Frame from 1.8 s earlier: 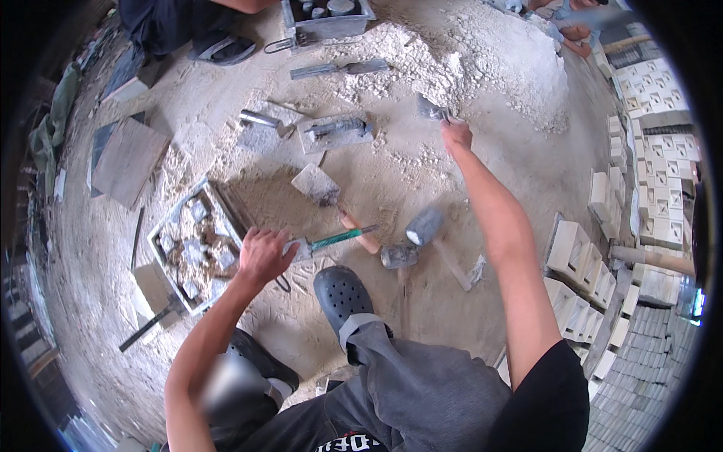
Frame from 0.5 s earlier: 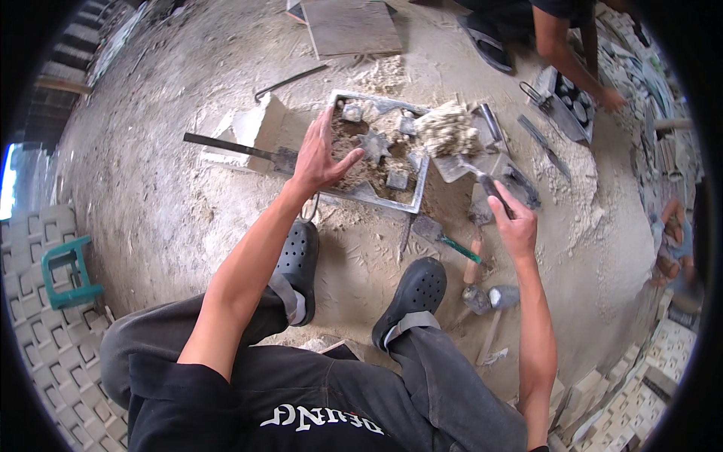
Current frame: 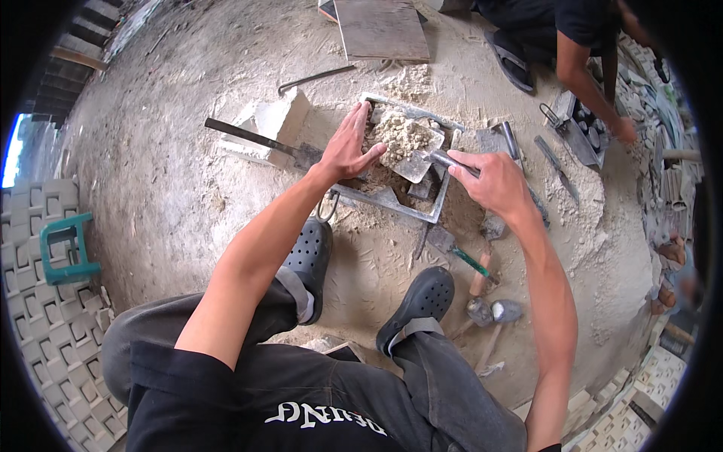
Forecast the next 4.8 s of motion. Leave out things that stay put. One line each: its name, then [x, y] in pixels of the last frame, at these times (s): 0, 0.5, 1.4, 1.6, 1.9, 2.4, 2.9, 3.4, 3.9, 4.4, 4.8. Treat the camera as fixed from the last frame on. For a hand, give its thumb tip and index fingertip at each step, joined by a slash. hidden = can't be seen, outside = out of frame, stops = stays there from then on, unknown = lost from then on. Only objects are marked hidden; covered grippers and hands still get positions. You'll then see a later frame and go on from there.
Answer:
wide metal scoop with dark handle: [421, 158] [411, 155] [441, 177] [442, 177] [436, 175] [435, 171] [429, 168] [415, 206] [441, 230] [473, 211] [515, 221]
left hand: [387, 147]/[363, 102] [389, 151]/[365, 104] [431, 148]/[432, 123] [434, 127]/[441, 126] [445, 113]/[447, 126] [455, 111]/[448, 120] [457, 116]/[441, 116] [425, 157]/[432, 148] [406, 137]/[414, 118] [388, 146]/[395, 133] [407, 186]/[414, 150]
right hand: [456, 170]/[457, 155] [444, 160]/[443, 146] [474, 202]/[477, 187] [474, 201]/[476, 186] [470, 198]/[472, 186] [472, 198]/[472, 188] [468, 203]/[468, 193] [458, 233]/[455, 220] [482, 274]/[483, 258] [480, 271]/[486, 252] [510, 277]/[522, 263]

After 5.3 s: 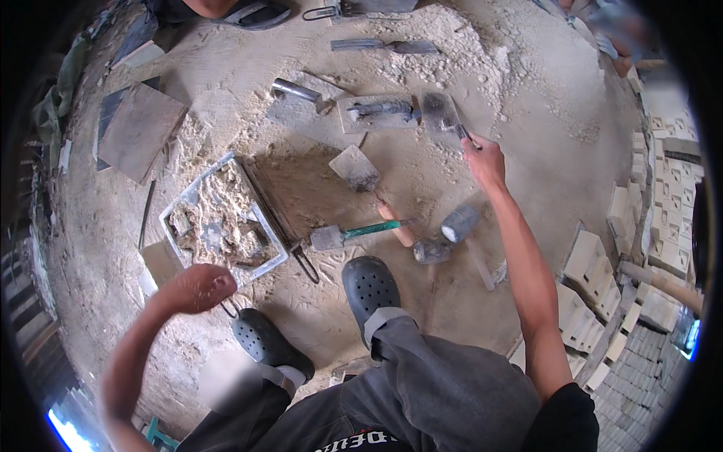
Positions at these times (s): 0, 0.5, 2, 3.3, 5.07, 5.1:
wide metal scoop with dark handle: [445, 122] [468, 76] [192, 290] [224, 240] [454, 167] [454, 168]
left hand: [234, 296]/[235, 292] [228, 240]/[213, 233] [245, 285]/[182, 255] [272, 258]/[205, 217] [275, 241]/[219, 208] [281, 241]/[226, 206]
right hand: [464, 140]/[467, 137] [470, 79]/[473, 85] [253, 264]/[229, 260] [300, 221]/[278, 213] [468, 191]/[469, 186] [466, 191]/[466, 187]

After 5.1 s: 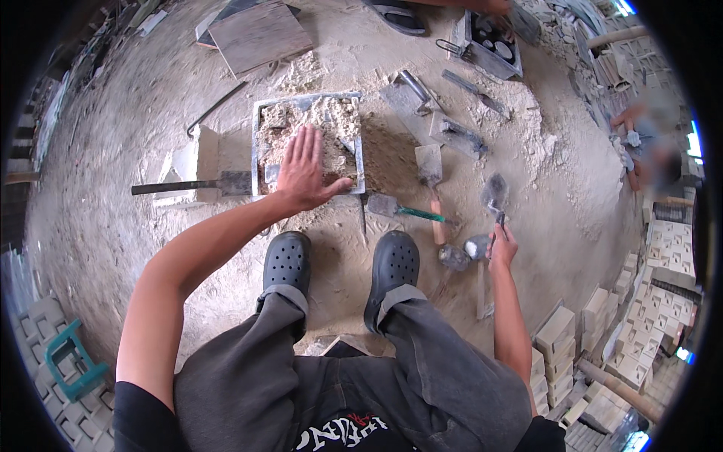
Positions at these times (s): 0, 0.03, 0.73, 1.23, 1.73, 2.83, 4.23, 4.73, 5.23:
green-handled metal tamper: [409, 211] [409, 211] [409, 211] [408, 214] [409, 205] [344, 154] [338, 130] [346, 130] [342, 140]
left hand: [349, 181]/[316, 130] [354, 183]/[323, 132] [359, 156]/[337, 110] [378, 158]/[381, 119] [361, 126]/[334, 86] [334, 211]/[320, 154] unknown
right hand: [497, 223]/[496, 222] [495, 224]/[494, 223] [433, 217]/[447, 203] [431, 227]/[444, 211] [441, 205]/[442, 206] [423, 97]/[418, 145] [387, 72]/[379, 111] [390, 82]/[387, 120] [367, 103]/[364, 132]

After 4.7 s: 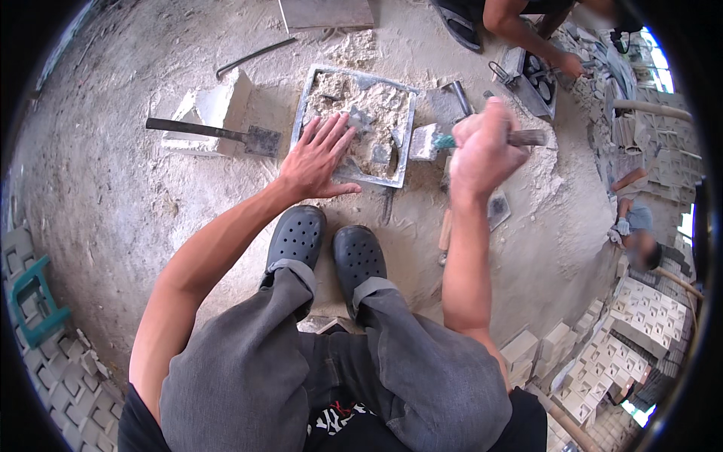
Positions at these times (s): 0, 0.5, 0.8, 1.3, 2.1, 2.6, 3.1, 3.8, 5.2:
green-handled metal tamper: [458, 141] [442, 144] [442, 140] [447, 136] [425, 150] [428, 142] [424, 153] [432, 144] [439, 148]
right hand: [482, 104]/[471, 137] [450, 112]/[440, 137] [458, 103]/[446, 127] [458, 100]/[446, 129] [442, 120]/[431, 142] [427, 113]/[421, 142] [430, 126]/[433, 156] [437, 105]/[437, 146] [446, 114]/[441, 148]

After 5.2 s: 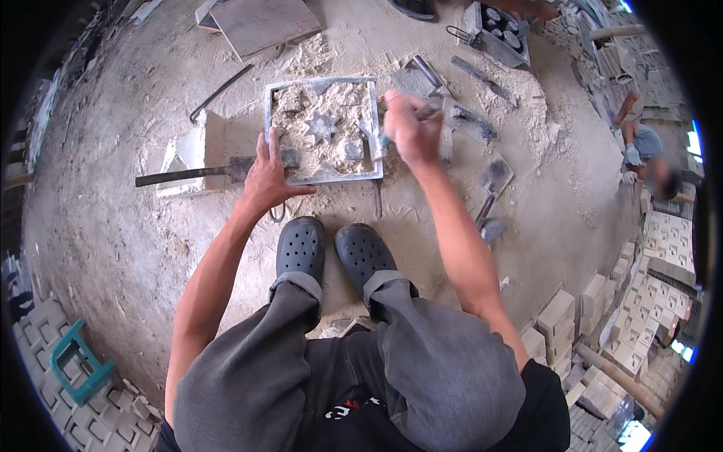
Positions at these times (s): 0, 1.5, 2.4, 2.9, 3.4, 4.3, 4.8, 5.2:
green-handled metal tamper: [400, 129] [407, 114] [414, 116] [412, 111] [399, 122] [406, 127] [362, 131] [382, 114]
right hand: [394, 92]/[401, 128] [388, 82]/[396, 121] [409, 79]/[414, 117] [408, 77]/[407, 116] [383, 98]/[392, 128] [393, 97]/[393, 129] [344, 124]/[356, 135] [387, 69]/[415, 109]

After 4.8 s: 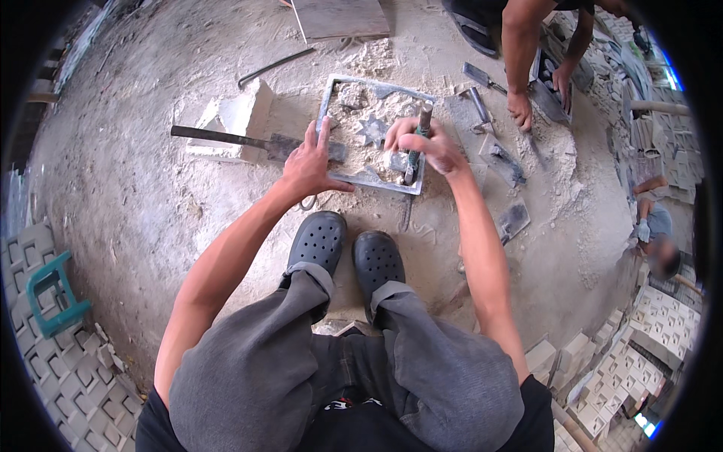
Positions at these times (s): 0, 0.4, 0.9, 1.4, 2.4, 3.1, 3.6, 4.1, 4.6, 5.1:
green-handled metal tamper: [417, 147] [446, 138] [445, 164] [445, 164] [422, 182] [430, 173] [432, 170] [435, 155] [441, 172] [443, 172]
right hand: [404, 136]/[410, 149] [463, 100]/[476, 143] [463, 128]/[459, 165] [464, 126]/[455, 162] [430, 168]/[434, 193] [418, 166]/[431, 184] [431, 153]/[438, 179] [432, 129]/[440, 164] [425, 155]/[434, 182] [434, 159]/[434, 183]

